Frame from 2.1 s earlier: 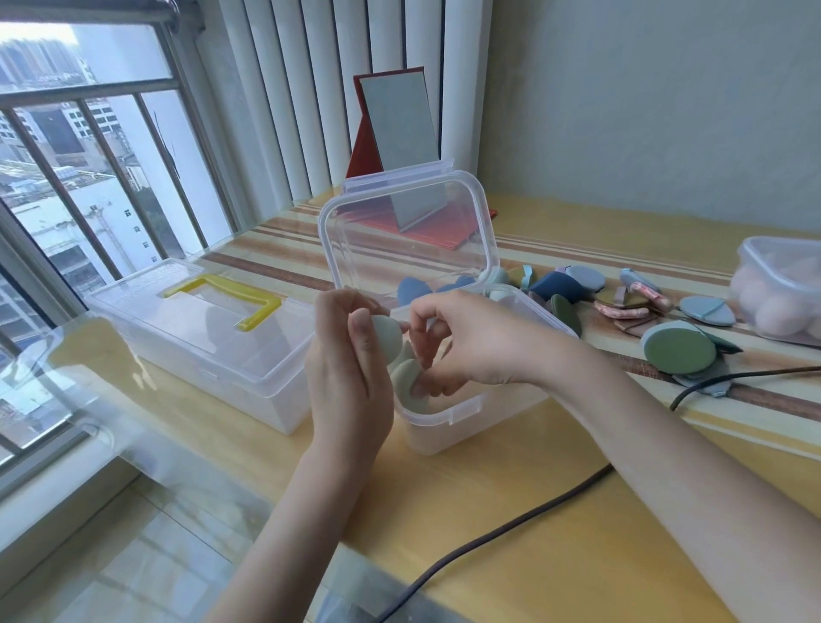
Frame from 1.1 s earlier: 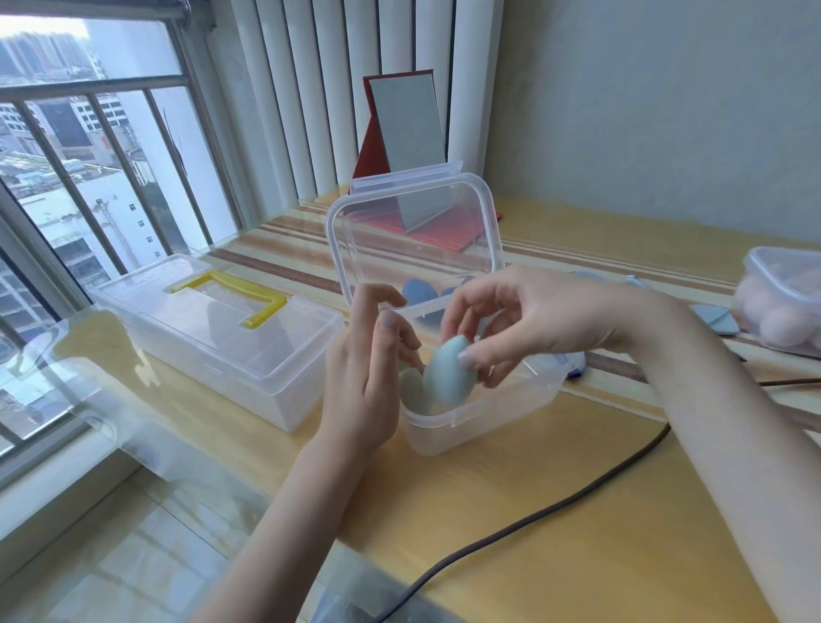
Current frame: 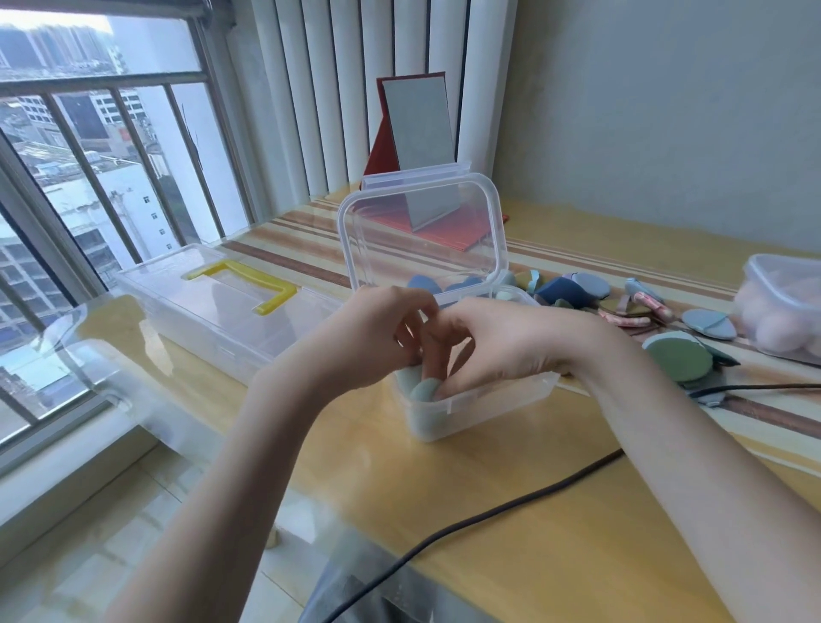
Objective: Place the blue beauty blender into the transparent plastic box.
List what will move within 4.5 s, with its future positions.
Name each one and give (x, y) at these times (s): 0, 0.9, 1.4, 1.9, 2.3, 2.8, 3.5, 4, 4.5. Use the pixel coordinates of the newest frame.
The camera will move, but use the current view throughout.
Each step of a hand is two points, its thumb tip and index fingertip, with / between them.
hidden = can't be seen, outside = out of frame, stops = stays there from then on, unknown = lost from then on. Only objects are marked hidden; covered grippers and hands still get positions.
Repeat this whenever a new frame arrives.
transparent plastic box with hinged lid: (481, 396) (481, 396) (481, 396) (481, 396) (481, 396) (469, 417) (469, 417) (481, 396) (481, 396)
pale green beauty blender: (428, 402) (422, 411) (422, 411) (422, 411) (422, 411) (403, 423) (397, 418) stops
left hand: (410, 351)/(437, 331) (382, 310)/(424, 301) (395, 344)/(428, 332) (395, 347)/(412, 331) (376, 297)/(417, 303) (403, 374)/(420, 356) (390, 324)/(418, 326) (513, 325)/(537, 310) (491, 304)/(511, 298)
right hand: (428, 394)/(427, 380) (439, 375)/(428, 358) (389, 347)/(413, 375) (401, 385)/(406, 379) (443, 353)/(440, 353) (403, 412)/(388, 395) (442, 418)/(415, 416) (540, 317)/(526, 319) (541, 251)/(529, 237)

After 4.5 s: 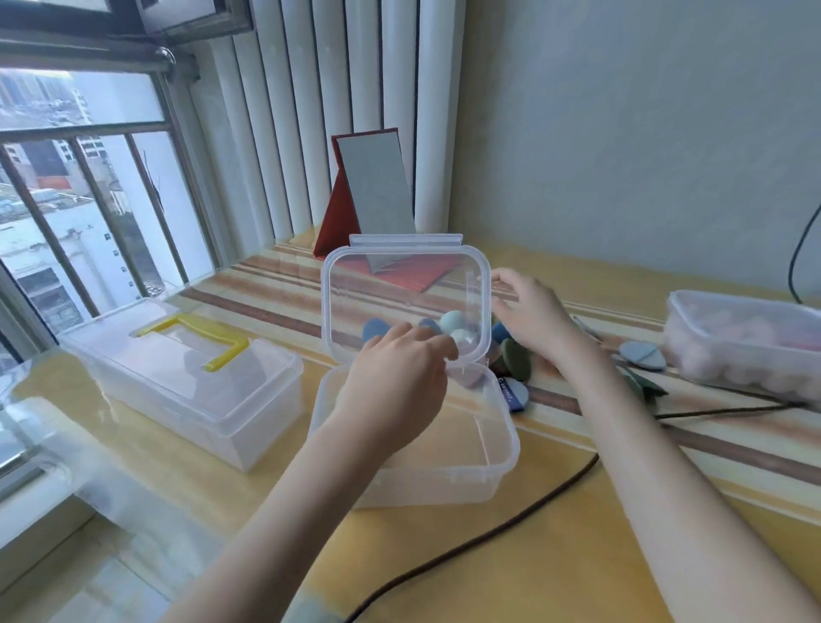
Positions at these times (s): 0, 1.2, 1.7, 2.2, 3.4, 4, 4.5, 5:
pale green beauty blender: (453, 322) (417, 308) (418, 320) (416, 322) (316, 311) (338, 327) (355, 344) (384, 360)
pale green beauty blender: (462, 340) (462, 340) (463, 328) (463, 316) (323, 344) (338, 362) (351, 377) (361, 384)
dark navy beauty blender: hidden hidden hidden (464, 299) (401, 328) (395, 400) (393, 412) (391, 407)
left hand: (437, 350)/(457, 343) (444, 317)/(428, 290) (443, 316)/(417, 319) (441, 316)/(414, 330) (334, 306)/(348, 307) (350, 331)/(363, 322) (371, 348)/(393, 352) (394, 365)/(402, 363)
right hand: (488, 294)/(477, 281) (472, 219)/(468, 244) unknown

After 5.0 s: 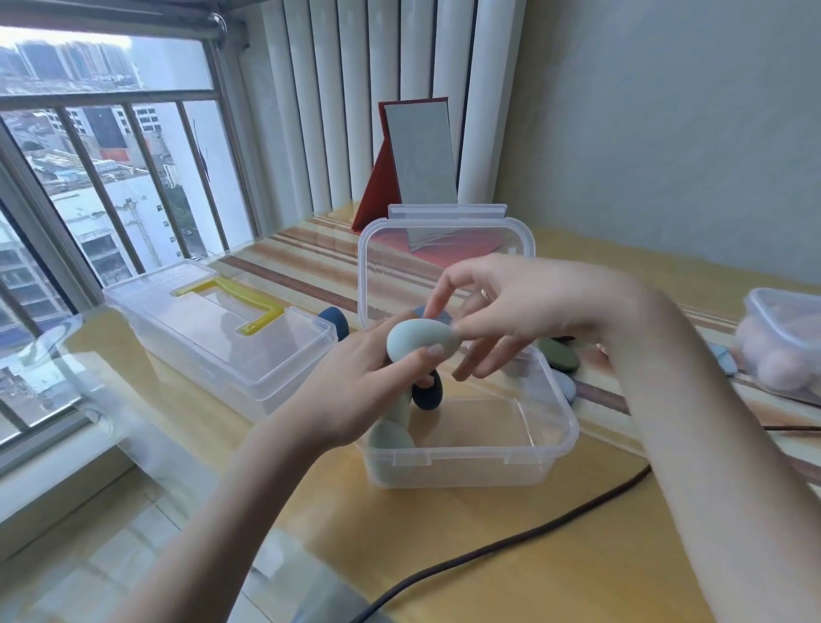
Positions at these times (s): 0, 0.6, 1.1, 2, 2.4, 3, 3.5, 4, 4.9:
pale green beauty blender: (422, 340) (458, 387) (432, 405) (431, 405) (425, 399) (428, 400) (431, 401) (421, 395) (429, 406)
pale green beauty blender: (404, 360) (413, 367) (407, 351) (444, 352) (457, 418) (455, 430) (452, 439) (439, 441) (483, 442)
dark navy beauty blender: (427, 390) (426, 387) hidden hidden hidden hidden (422, 373) stops
left hand: (437, 344)/(443, 344) (417, 310)/(424, 359) (452, 352)/(429, 356) (444, 409)/(434, 329) (431, 397)/(441, 381) (417, 395)/(417, 372) (432, 378)/(452, 377) (417, 390)/(431, 381) (431, 409)/(454, 379)
right hand: (453, 337)/(427, 325) (455, 389)/(452, 360) (433, 402)/(420, 377) (444, 359)/(428, 320) (458, 431)/(435, 402) (436, 440)/(431, 422) (464, 427)/(454, 412) (438, 433)/(424, 424) (432, 399)/(439, 399)

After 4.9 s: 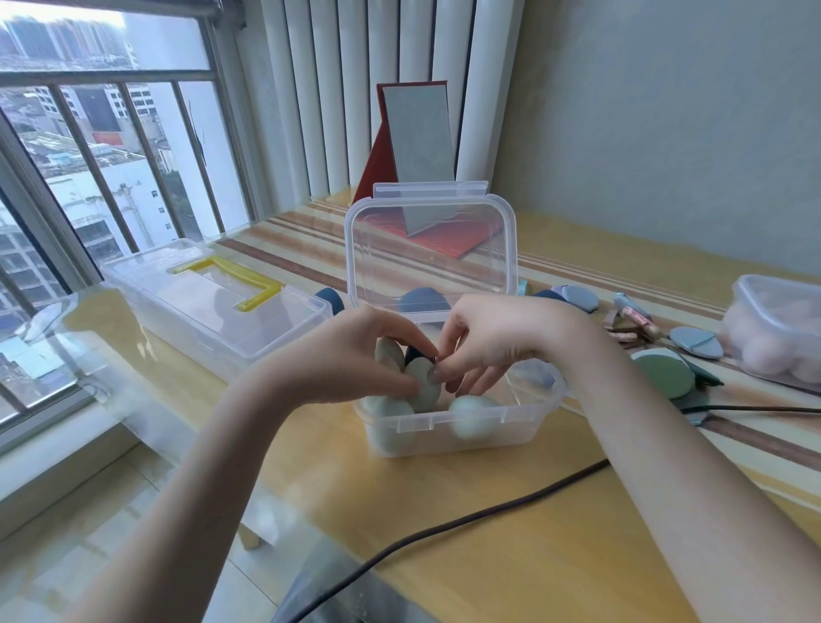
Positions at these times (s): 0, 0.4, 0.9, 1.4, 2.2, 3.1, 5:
pale green beauty blender: (422, 383) (422, 381) (421, 377) (419, 372) (417, 365) (415, 371) (456, 368)
pale green beauty blender: (473, 416) (478, 413) (455, 375) (431, 412) (439, 406) (428, 409) (463, 405)
left hand: (424, 384)/(446, 357) (429, 375)/(430, 357) (429, 375)/(428, 355) (413, 369)/(413, 357) (422, 367)/(424, 347) (411, 372)/(430, 350) (371, 330)/(398, 325)
right hand: (425, 376)/(432, 377) (461, 421)/(450, 405) (413, 388)/(452, 390) (410, 408)/(421, 380) (456, 417)/(413, 404) (439, 411)/(439, 383) (429, 297)/(408, 269)

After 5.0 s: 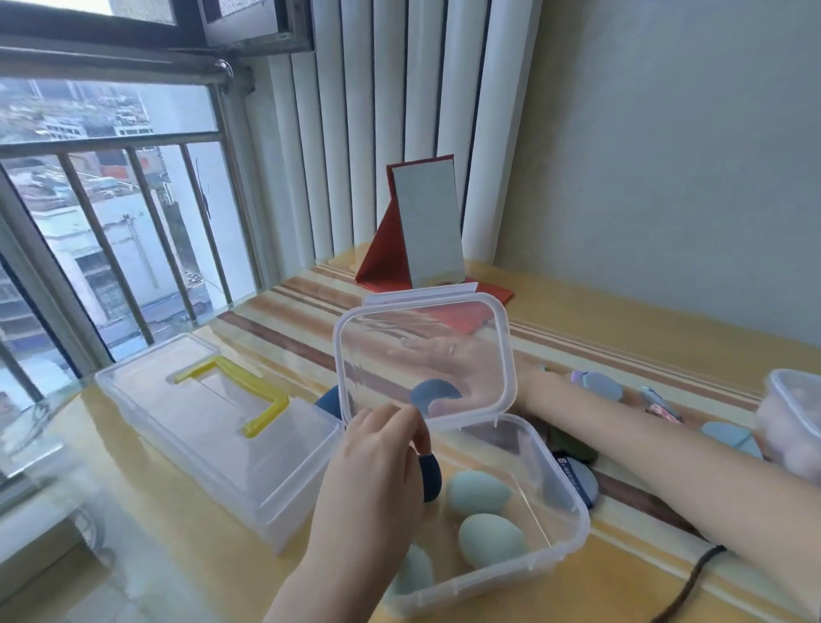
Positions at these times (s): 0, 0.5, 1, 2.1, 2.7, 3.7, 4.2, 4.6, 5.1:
transparent plastic box with hinged lid: (468, 507) (468, 507) (468, 507) (468, 507) (468, 507) (468, 507) (468, 507) (468, 507) (487, 539)
pale green beauty blender: (478, 493) (478, 493) (478, 493) (478, 493) (478, 493) (448, 525) hidden hidden hidden
pale green beauty blender: (493, 542) (493, 542) (493, 542) (493, 542) (493, 542) (493, 542) (493, 542) (472, 549) (461, 581)
dark navy beauty blender: (427, 477) (430, 474) (433, 472) (438, 495) stops
blue beauty blender: (571, 397) (571, 397) hidden (572, 393) (412, 383) (442, 439) (458, 445) stops
blue beauty blender: (435, 397) (450, 374) (465, 351) (422, 399) (396, 410) (421, 495) (437, 497) stops
blue beauty blender: (331, 403) (404, 382) (477, 361) (448, 437) (422, 454) (386, 533) (395, 524) stops

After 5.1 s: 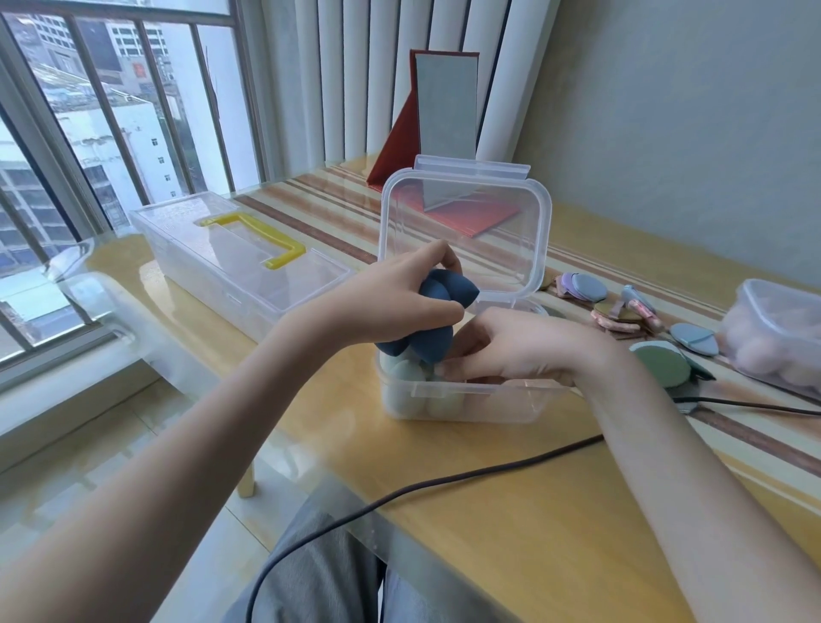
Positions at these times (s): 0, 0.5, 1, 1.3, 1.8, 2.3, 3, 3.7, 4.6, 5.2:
transparent plastic box with hinged lid: (470, 385) (470, 381) (473, 364) stops
blue beauty blender: (454, 288) (460, 288) (433, 242) (457, 240) (507, 278) (512, 291) (472, 328) (479, 338) (479, 338) hidden
blue beauty blender: (431, 330) (432, 328) (414, 283) (437, 289) (424, 289) (424, 289) (441, 294) (451, 306) (503, 306) (486, 338)
blue beauty blender: (394, 344) (393, 342) (385, 315) (404, 315) (393, 322) (397, 326) (404, 322) (404, 333) (445, 315) (471, 304)
left hand: (460, 306)/(460, 278) (465, 306)/(470, 280) (438, 254)/(438, 237) (466, 258)/(466, 222) (446, 270)/(458, 271) (444, 266)/(450, 275) (465, 269)/(470, 284) (479, 301)/(454, 321) (468, 316)/(481, 292) (464, 303)/(464, 294)
right hand: (431, 370)/(438, 380) (445, 373)/(449, 359) (473, 299)/(477, 298) (477, 214)/(452, 234) (493, 248)/(506, 257) (481, 296)/(505, 263) (460, 335)/(469, 305) (432, 339)/(460, 299) (484, 314)/(480, 295) (478, 359)/(475, 318)

